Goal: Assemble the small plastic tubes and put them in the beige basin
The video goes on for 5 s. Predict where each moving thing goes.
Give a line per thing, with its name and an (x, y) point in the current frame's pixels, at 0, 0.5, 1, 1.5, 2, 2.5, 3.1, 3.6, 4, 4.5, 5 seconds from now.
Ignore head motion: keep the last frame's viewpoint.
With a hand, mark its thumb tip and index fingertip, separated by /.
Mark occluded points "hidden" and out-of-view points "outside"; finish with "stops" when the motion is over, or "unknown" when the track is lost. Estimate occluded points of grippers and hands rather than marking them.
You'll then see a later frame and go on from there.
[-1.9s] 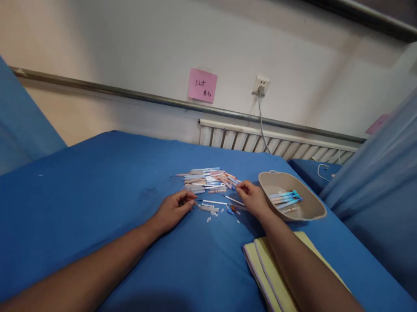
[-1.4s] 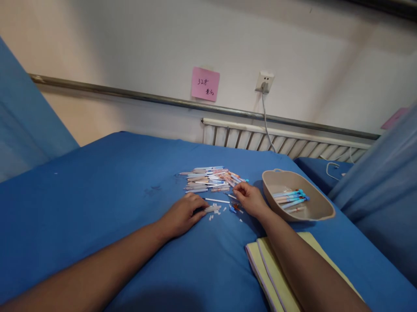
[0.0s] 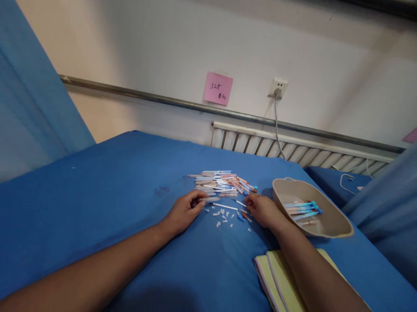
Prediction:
translucent pen barrel: (210, 199) (212, 201) (212, 202) (211, 199) (212, 198) (212, 200) (213, 209) (216, 213) (219, 215) (213, 198) (214, 199)
thin white pen refill: (241, 204) (241, 204) (238, 202) (234, 200) (232, 203) (230, 204) (224, 207) (227, 215) (234, 214) (221, 193) (222, 193)
left hand: (207, 202)/(209, 199) (208, 202)/(209, 201) (208, 202)/(209, 201) (206, 198)/(207, 198) (206, 198)/(207, 199) (208, 200)/(209, 200) (214, 211)/(214, 209) (216, 217)/(217, 215) (218, 220)/(220, 219) (212, 202)/(213, 205) (213, 203)/(212, 206)
right hand: (250, 207)/(246, 205) (250, 207)/(246, 205) (247, 206)/(243, 202) (242, 206)/(238, 204) (239, 208)/(235, 207) (238, 208)/(232, 207) (231, 206)/(226, 205) (235, 204)/(224, 199) (262, 187)/(231, 189) (246, 201)/(247, 202) (246, 214)/(245, 210)

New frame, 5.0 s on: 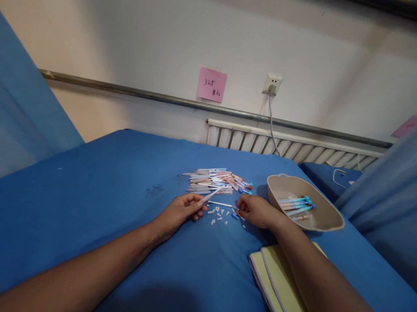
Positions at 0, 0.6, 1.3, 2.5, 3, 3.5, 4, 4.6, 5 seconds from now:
translucent pen barrel: (207, 198) (205, 199) (210, 206) (209, 205) (209, 206) (209, 207) (212, 205) (210, 209) (297, 191)
pink patterned pen tube: (240, 211) (234, 194) (226, 205) (226, 204) (226, 206) (226, 205) (230, 205) (282, 198) (315, 194)
right hand: (240, 212)/(239, 208) (238, 197)/(233, 193) (226, 207)/(221, 206) (225, 207)/(220, 205) (225, 208)/(219, 206) (225, 209)/(219, 206) (225, 207)/(224, 203) (222, 213)/(217, 209) (310, 198)/(305, 196)

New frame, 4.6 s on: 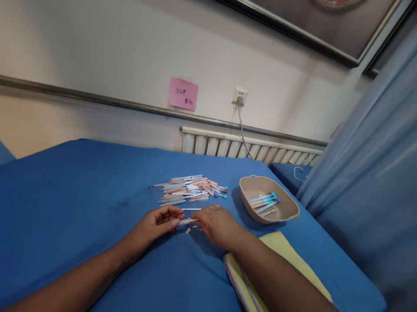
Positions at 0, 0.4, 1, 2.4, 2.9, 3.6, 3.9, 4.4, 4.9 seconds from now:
translucent pen barrel: (184, 222) (264, 192) (260, 200) hidden hidden hidden hidden hidden hidden
pink patterned pen tube: (252, 201) (277, 193) hidden hidden hidden hidden hidden hidden hidden
thin white pen refill: (192, 209) (192, 209) (192, 209) (190, 220) (190, 225) (188, 230) (189, 226) (192, 212) (195, 204)
left hand: (181, 221)/(182, 215) (181, 216)/(181, 214) (181, 219)/(181, 216) (171, 216)/(173, 212) (161, 208)/(162, 207) (167, 210)/(169, 206) (169, 210)/(169, 208) (166, 206)/(167, 205) (164, 204)/(164, 204)
right hand: (197, 224)/(192, 220) (274, 197)/(271, 196) (270, 203)/(266, 200) (205, 220)/(198, 219) (203, 219)/(196, 217) (201, 227)/(193, 226) (201, 226)/(195, 225) (202, 217)/(198, 218) (205, 205)/(201, 207)

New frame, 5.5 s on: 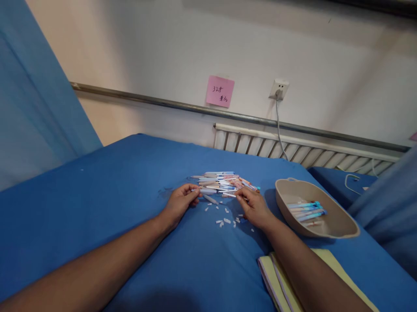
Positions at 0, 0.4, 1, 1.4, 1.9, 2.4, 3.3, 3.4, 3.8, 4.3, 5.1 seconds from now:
translucent bluish pen barrel: (205, 191) (206, 194) (211, 208) (218, 211) (218, 205) (207, 186) stops
thin white pen refill: (229, 195) (225, 198) (222, 210) (231, 208) (228, 200) (212, 177) stops
left hand: (202, 190)/(201, 190) (207, 197)/(205, 195) (215, 213)/(214, 212) (219, 217)/(220, 218) (216, 209)/(218, 215) (207, 192)/(210, 196) stops
right hand: (239, 197)/(235, 199) (235, 200)/(230, 199) (227, 204)/(220, 201) (252, 182)/(237, 184) (246, 212)/(246, 211) (247, 196)/(245, 195) (239, 201)/(232, 193) (238, 202)/(230, 194) (248, 192)/(243, 189) (252, 190)/(249, 181) (248, 195)/(247, 192)

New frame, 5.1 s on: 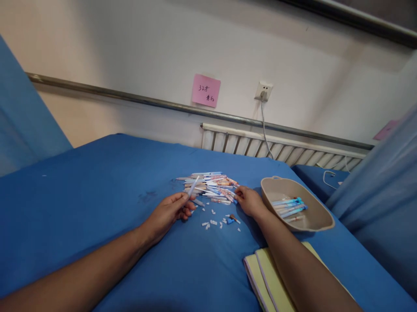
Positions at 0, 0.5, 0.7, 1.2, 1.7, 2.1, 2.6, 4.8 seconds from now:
translucent bluish pen barrel: (192, 188) (195, 195) (198, 198) (202, 205) (203, 206) (199, 207) (202, 209) (204, 198)
thin white pen refill: (197, 179) (203, 188) (206, 190) (212, 200) hidden hidden hidden hidden
blue patterned pen tube: (233, 194) (228, 188) (226, 192) (222, 196) (223, 198) (220, 203) (219, 207) (216, 190)
left hand: (192, 195)/(195, 199) (197, 201)/(196, 204) (199, 205)/(198, 208) (201, 212)/(202, 213) (200, 211)/(202, 212) (199, 210)/(200, 211) (198, 208)/(201, 201) (200, 204)/(199, 206)
right hand: (236, 197)/(235, 194) (233, 189)/(230, 192) (232, 186)/(229, 194) (229, 190)/(226, 195) (220, 202)/(220, 199) (218, 206)/(216, 205) (215, 210)/(212, 210) unknown

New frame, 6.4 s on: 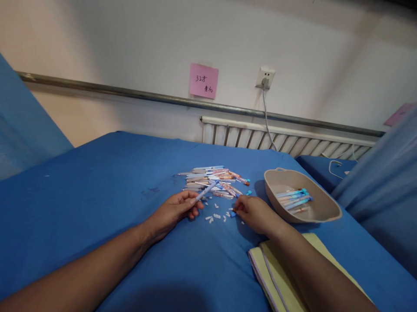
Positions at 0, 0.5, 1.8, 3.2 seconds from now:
translucent bluish pen barrel: (201, 195) (205, 200) (206, 205) (210, 209)
blue patterned pen tube: (212, 185) (217, 192) (220, 199) (223, 203)
brown-topped pen clicker: (235, 201) (232, 193) (230, 196) (230, 187)
left hand: (199, 200)/(201, 201) (202, 207)/(202, 204) (203, 210)/(204, 208) (207, 215)/(211, 216)
right hand: (240, 211)/(236, 210) (234, 198)/(234, 193) (229, 197)/(231, 196) (233, 190)/(237, 203)

